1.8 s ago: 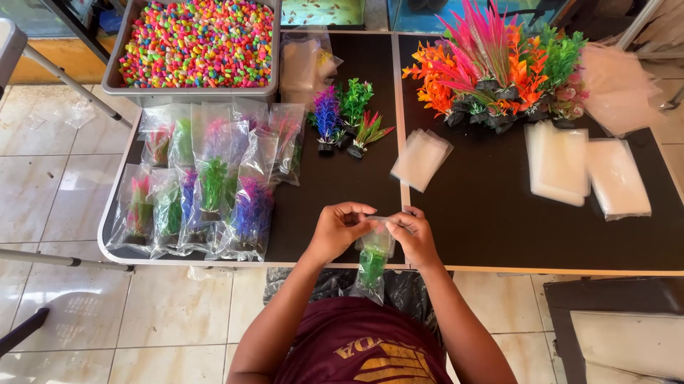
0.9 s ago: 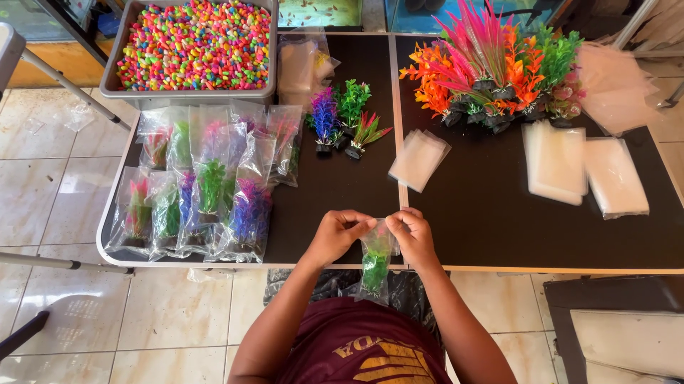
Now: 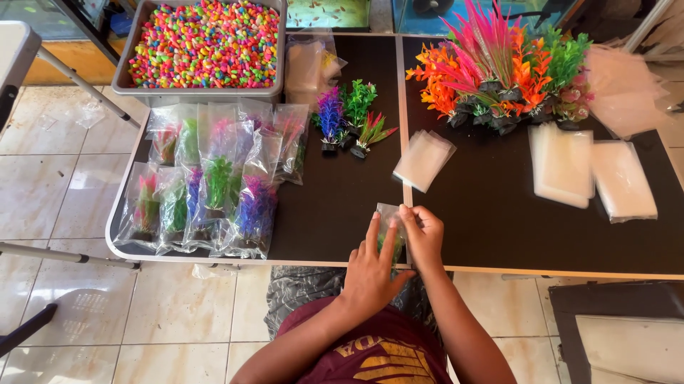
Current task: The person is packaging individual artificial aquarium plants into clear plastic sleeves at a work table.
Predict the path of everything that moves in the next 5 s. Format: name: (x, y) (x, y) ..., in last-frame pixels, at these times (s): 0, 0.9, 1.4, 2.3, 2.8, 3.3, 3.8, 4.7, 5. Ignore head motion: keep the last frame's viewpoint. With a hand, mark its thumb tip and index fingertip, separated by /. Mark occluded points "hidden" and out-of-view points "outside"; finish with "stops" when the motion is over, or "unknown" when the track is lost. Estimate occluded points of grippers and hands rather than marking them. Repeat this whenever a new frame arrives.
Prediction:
green plant in clear sleeve: (390, 237) (226, 175) (233, 182) (231, 190) stops
long clear plastic sleeve: hidden hidden hidden hidden (396, 185) (365, 220) (346, 209) (358, 209) (378, 198)
left hand: (411, 273)/(393, 224) (233, 194)/(226, 154) (258, 181)/(221, 155) (369, 229)/(364, 207) (368, 237)/(358, 203) (354, 228)/(358, 222) (335, 213)/(337, 203) (357, 229)/(330, 193) (378, 240)/(363, 215)
right hand: (401, 205)/(398, 221) (418, 204)/(398, 213) (418, 205)/(398, 213) (423, 195)/(423, 189) (422, 204)/(416, 205) (394, 226)/(396, 223) (381, 208)/(394, 186) (360, 237)/(372, 237) (392, 212)/(389, 211)

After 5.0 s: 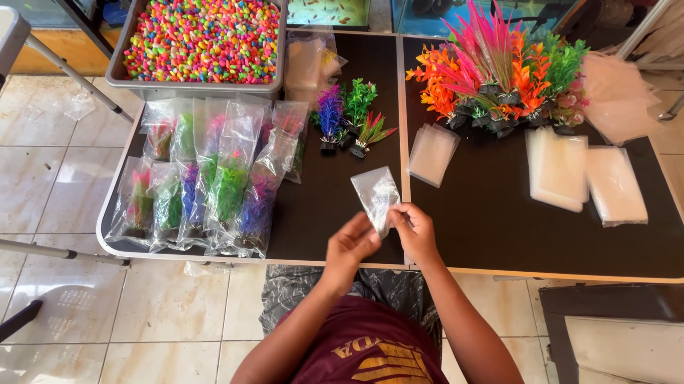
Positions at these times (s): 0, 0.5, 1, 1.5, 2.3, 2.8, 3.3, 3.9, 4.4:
long clear plastic sleeve: (377, 197) (359, 223) (353, 218) (333, 208) (335, 212) (335, 211) (337, 212) (334, 210) (323, 209)
left hand: (377, 240)/(362, 214) (368, 217)/(379, 225) (344, 203)/(346, 196) (327, 201)/(313, 196) (337, 206)/(324, 201) (343, 208)/(328, 200) (337, 207)/(326, 198) (308, 201)/(296, 198) (283, 200)/(281, 199)
right hand: (391, 212)/(388, 210) (379, 227)/(382, 230) (376, 225)/(379, 233) (375, 228)/(370, 224) (379, 228)/(376, 213) (375, 225)/(369, 217) (381, 226)/(380, 204) (375, 232)/(376, 208) (376, 231)/(377, 207)

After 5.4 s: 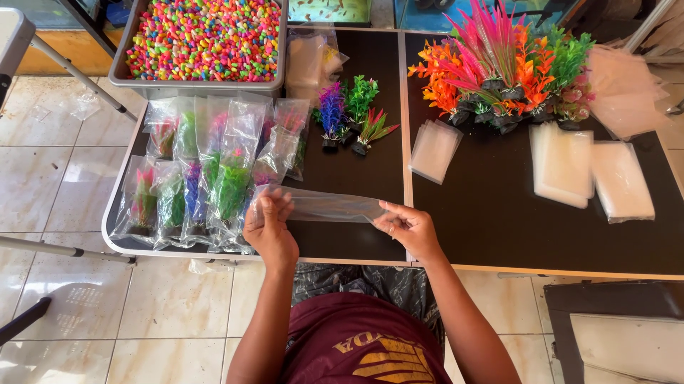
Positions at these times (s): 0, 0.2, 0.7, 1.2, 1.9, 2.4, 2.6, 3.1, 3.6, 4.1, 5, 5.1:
long clear plastic sleeve: (323, 206) (323, 207) (322, 206) (322, 205) (323, 208) (322, 201) (323, 200) (324, 193) (329, 186) (327, 206) (342, 190) (342, 188)
left hand: (265, 199)/(269, 194) (264, 201)/(267, 199) (255, 197)/(257, 196) (267, 197)/(254, 192) (260, 199)/(250, 196) (261, 198)/(251, 190) (263, 199)/(253, 191) (283, 200)/(257, 182) (384, 256)/(382, 205) (385, 232)/(395, 203) (350, 202)/(356, 188) (351, 197)/(355, 192)
right hand: (377, 225)/(379, 203) (377, 225)/(378, 203) (377, 225)/(379, 203) (379, 224)/(380, 202) (379, 224)/(380, 202) (380, 223)/(383, 200) (381, 222)/(383, 200) (383, 221)/(387, 197) (384, 218)/(389, 198) (377, 228)/(379, 214) (392, 215)/(397, 195) (392, 215)/(397, 195)

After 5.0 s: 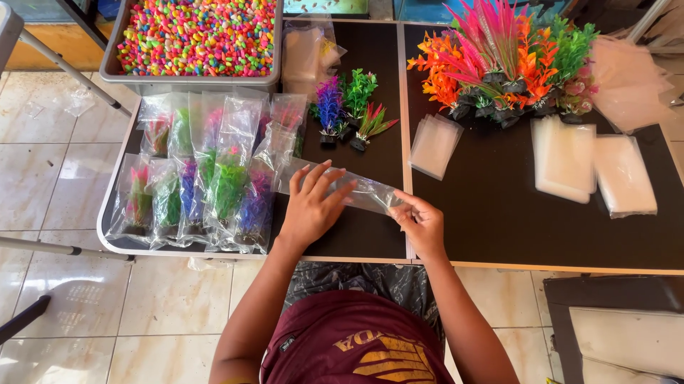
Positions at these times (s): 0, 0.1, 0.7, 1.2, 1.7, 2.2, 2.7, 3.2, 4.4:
left hand: (348, 199)/(354, 185) (349, 195)/(352, 188) (330, 181)/(332, 176) (346, 195)/(338, 180) (386, 233)/(369, 204) (376, 206)/(341, 189) (341, 185)/(338, 180) (316, 172)/(314, 168) (374, 214)/(309, 183)

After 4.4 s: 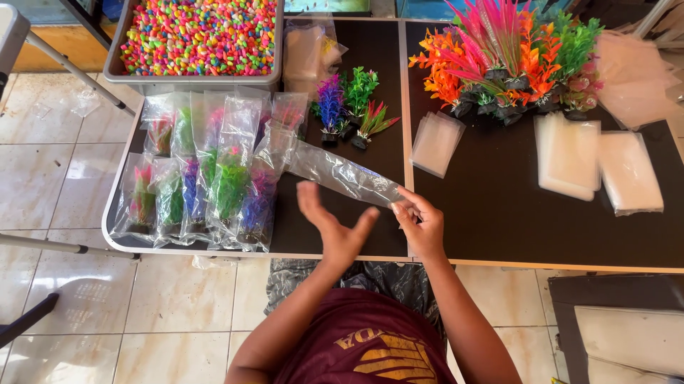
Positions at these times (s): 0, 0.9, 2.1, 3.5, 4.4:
long clear plastic sleeve: (342, 174) (333, 196) (330, 197) stops
small red and green spiky plant: (372, 125) (372, 125) (372, 125) (376, 174) (405, 205)
left hand: (375, 211)/(310, 181) (385, 226)/(388, 201) (383, 224)/(381, 204) (380, 222)/(377, 204) (372, 216)/(369, 192)
right hand: (395, 207)/(398, 188) (375, 228)/(375, 215) (394, 184)/(395, 177) (361, 181)/(368, 161) (403, 205)/(405, 190)

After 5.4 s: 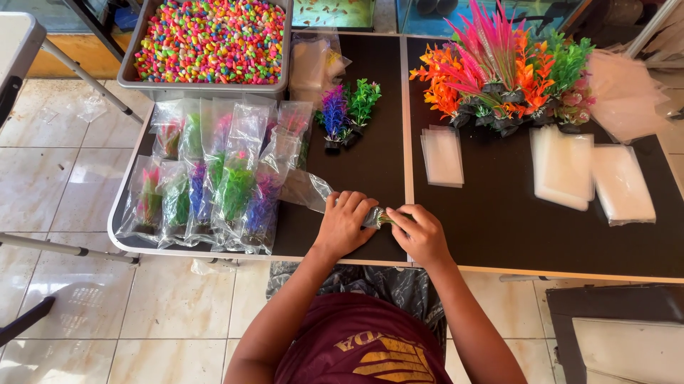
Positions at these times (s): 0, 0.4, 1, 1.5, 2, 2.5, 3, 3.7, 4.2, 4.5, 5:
small red and green spiky plant: (392, 219) (393, 219) (394, 219) (394, 217) (390, 223) (394, 218) (387, 217) (378, 219) (378, 208) stops
left hand: (377, 224)/(373, 204) (379, 224)/(375, 203) (380, 226)/(370, 182) (380, 223)/(377, 197) (390, 233)/(385, 207) (382, 221)/(377, 190) (368, 219)/(377, 206) (378, 217)/(380, 211) (379, 238)/(372, 192) (374, 225)/(372, 198) (388, 216)/(385, 204)
right hand: (398, 216)/(388, 210) (394, 216)/(388, 210) (392, 217)/(389, 209) (392, 217)/(389, 209) (388, 222)/(384, 215) (396, 217)/(389, 210) (385, 226)/(388, 208) (393, 219)/(388, 215) (402, 211)/(396, 207) stops

